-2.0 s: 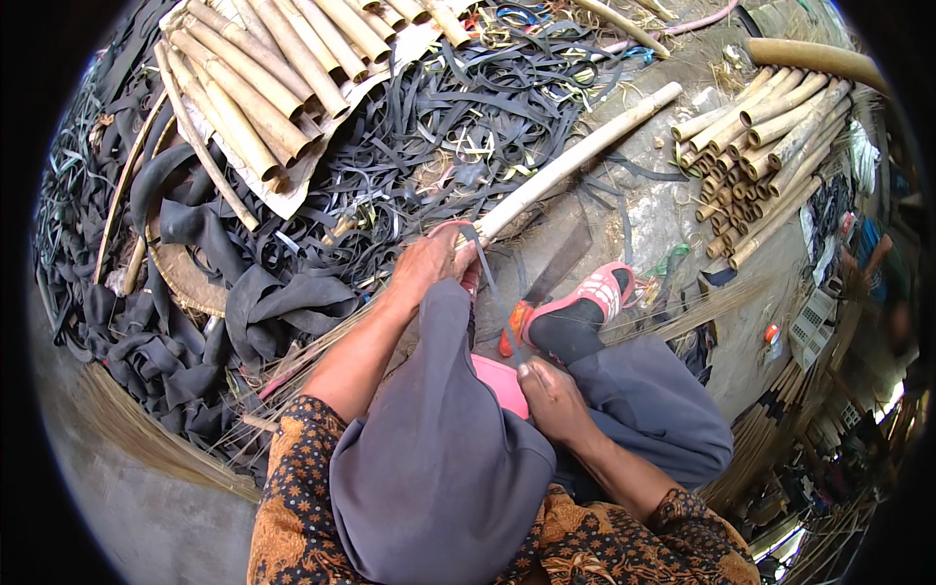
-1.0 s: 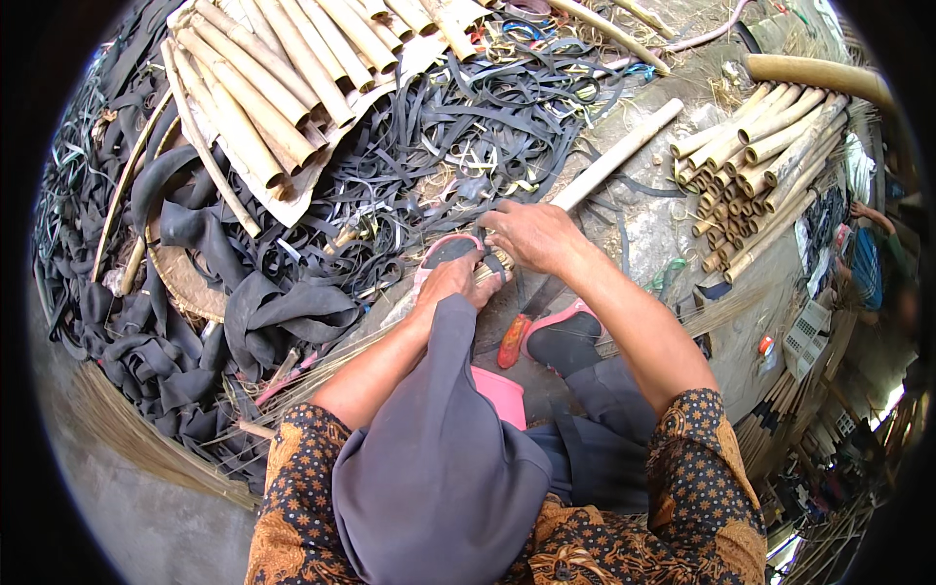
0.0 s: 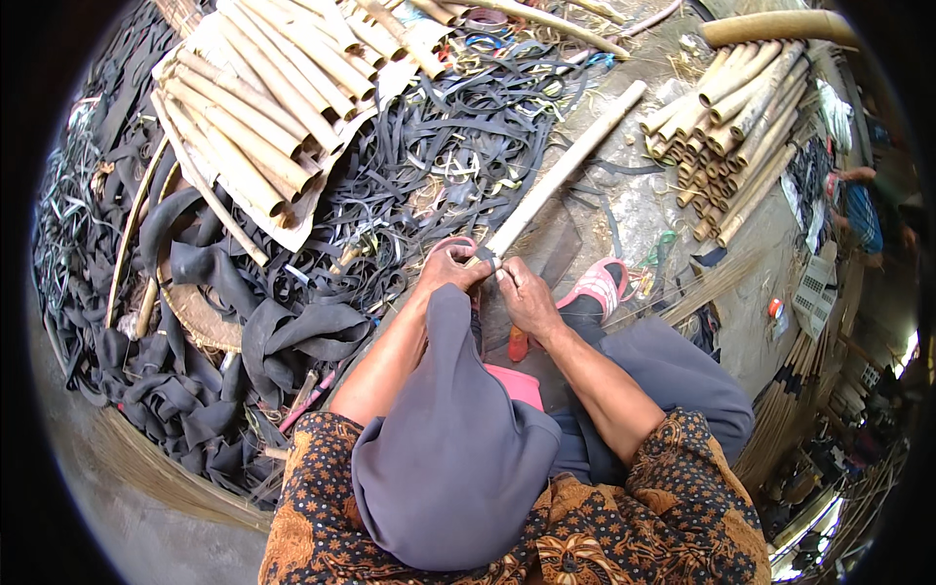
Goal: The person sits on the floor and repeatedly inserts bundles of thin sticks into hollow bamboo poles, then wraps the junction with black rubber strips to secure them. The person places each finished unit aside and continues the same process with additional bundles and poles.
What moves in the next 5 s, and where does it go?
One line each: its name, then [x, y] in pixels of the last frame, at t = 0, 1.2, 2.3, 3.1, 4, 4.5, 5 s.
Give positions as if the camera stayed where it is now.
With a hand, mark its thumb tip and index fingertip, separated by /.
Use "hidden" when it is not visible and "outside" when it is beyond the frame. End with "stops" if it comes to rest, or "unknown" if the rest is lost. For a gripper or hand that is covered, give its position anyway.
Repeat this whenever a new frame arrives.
bamboo-handled stick broom: [526, 209] [567, 228] [720, 474] hidden [844, 289] [807, 248] [829, 211]
black rubber strip: [487, 257] [489, 257] [318, 13] [715, 3] [799, 158] [774, 184] [810, 148]
left hand: [493, 264]/[477, 258] [487, 240]/[487, 255] unknown
right hand: [500, 274]/[506, 272] [563, 253]/[570, 245] [721, 308]/[734, 305] [660, 365]/[664, 364] [652, 324]/[643, 328] [648, 281]/[634, 294] [715, 216]/[723, 221]

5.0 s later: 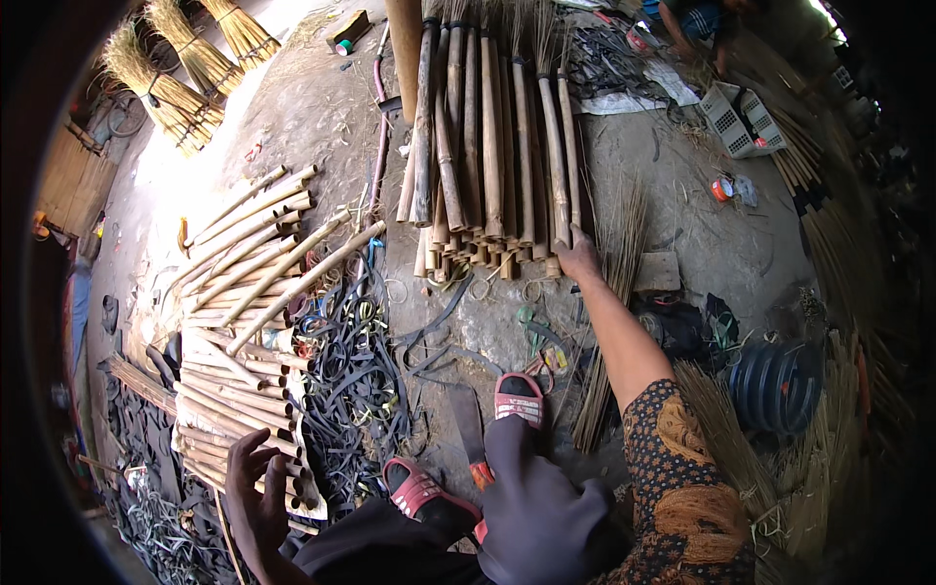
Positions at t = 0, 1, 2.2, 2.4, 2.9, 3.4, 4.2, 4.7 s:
bamboo-handled stick broom: [553, 132] [568, 176] [568, 176] [568, 176] [568, 176] [568, 176] [568, 176] hidden
bundle of thin sticks: [614, 300] [611, 331] [631, 335] [635, 336] [707, 314] [890, 448] [383, 454] [327, 419]
left hand: [277, 459]/[262, 435] [272, 473]/[262, 446] [282, 476]/[273, 446] [284, 475]/[276, 446] [302, 482]/[291, 452] [367, 499]/[348, 461] [453, 461]/[446, 447] [430, 440]/[428, 433]
right hand: [558, 238]/[575, 225] [608, 340]/[619, 340] [625, 333]/[631, 337] [621, 335]/[626, 340] [677, 324]/[666, 328] [869, 368]/[853, 345] [382, 501]/[378, 487] [388, 493]/[384, 439]

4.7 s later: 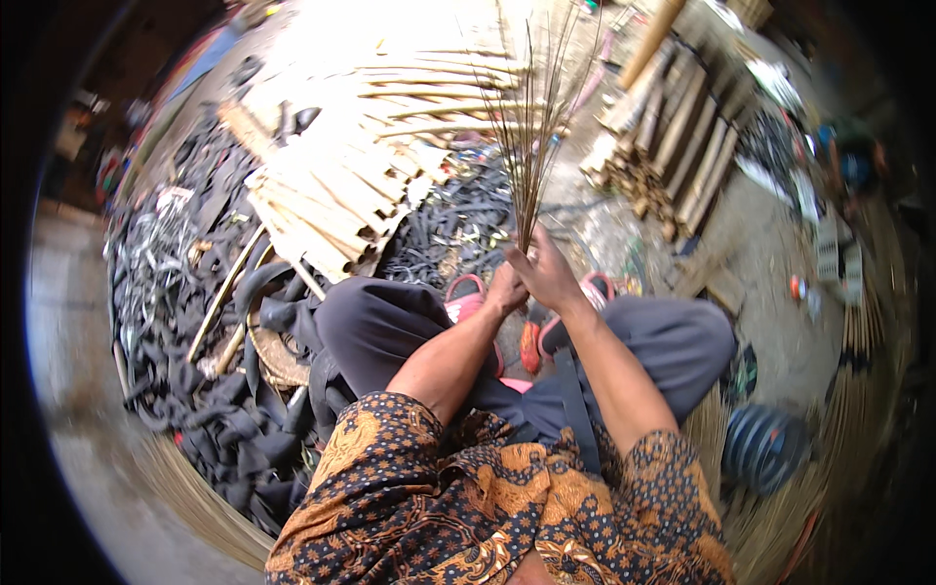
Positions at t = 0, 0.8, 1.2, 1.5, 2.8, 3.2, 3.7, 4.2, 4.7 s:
bundle of thin sticks: [528, 161] [358, 165] [382, 86] [429, 57] [509, 114] [523, 120] [446, 133] [351, 201] [356, 217]
slender bamboo pole: hidden [258, 272] [258, 272] [258, 272] [308, 215] [511, 292] [477, 246] [445, 187] [442, 186]
left hand: [535, 262]/[530, 262] [454, 170]/[481, 194] [457, 123]/[485, 171] [427, 180]/[437, 173] [349, 295]/[359, 313] [417, 326]/[409, 339] [413, 255]/[429, 264] [417, 202]/[430, 197] [439, 204]/[437, 197]
right hand: [510, 248]/[524, 222] [609, 215]/[571, 212] [505, 221]/[509, 195] [493, 213]/[504, 228] [531, 250]/[536, 265] [524, 249]/[529, 263] [484, 235]/[494, 240] [443, 216]/[448, 206] [444, 219]/[439, 203]

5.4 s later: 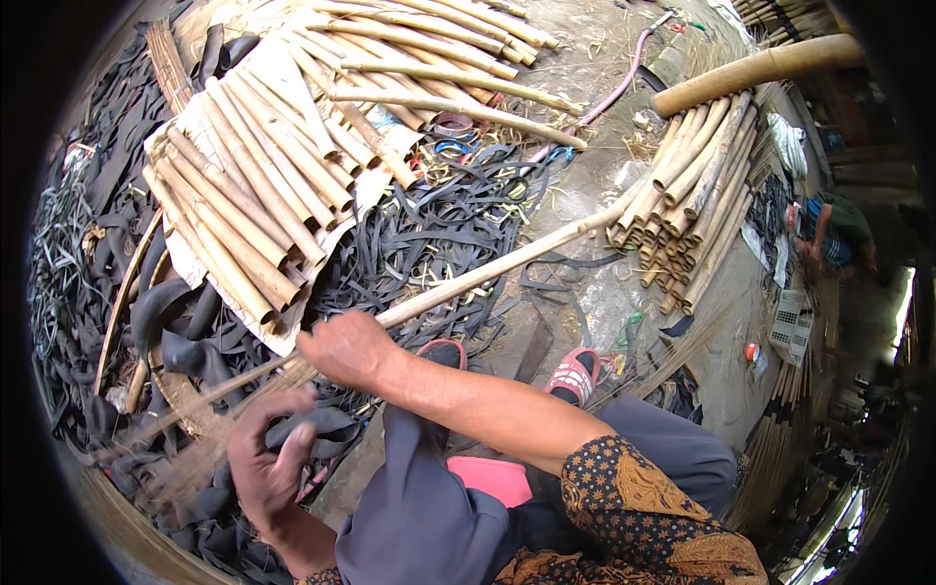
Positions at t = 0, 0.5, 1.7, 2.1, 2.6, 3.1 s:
bundle of thin sticks: [219, 409] [436, 371] [453, 374] stops
slender bamboo pole: [475, 276] [545, 245] [530, 265] stops
left hand: [322, 423]/[303, 393] [472, 360]/[464, 350] [479, 372]/[463, 361] [479, 372]/[465, 371] [480, 374]/[459, 365] [481, 373]/[467, 364]
right hand: [321, 351]/[324, 344] [476, 325]/[464, 304] [468, 323]/[470, 327] [505, 318]/[507, 318] [484, 328]/[486, 319] [510, 325]/[494, 332]

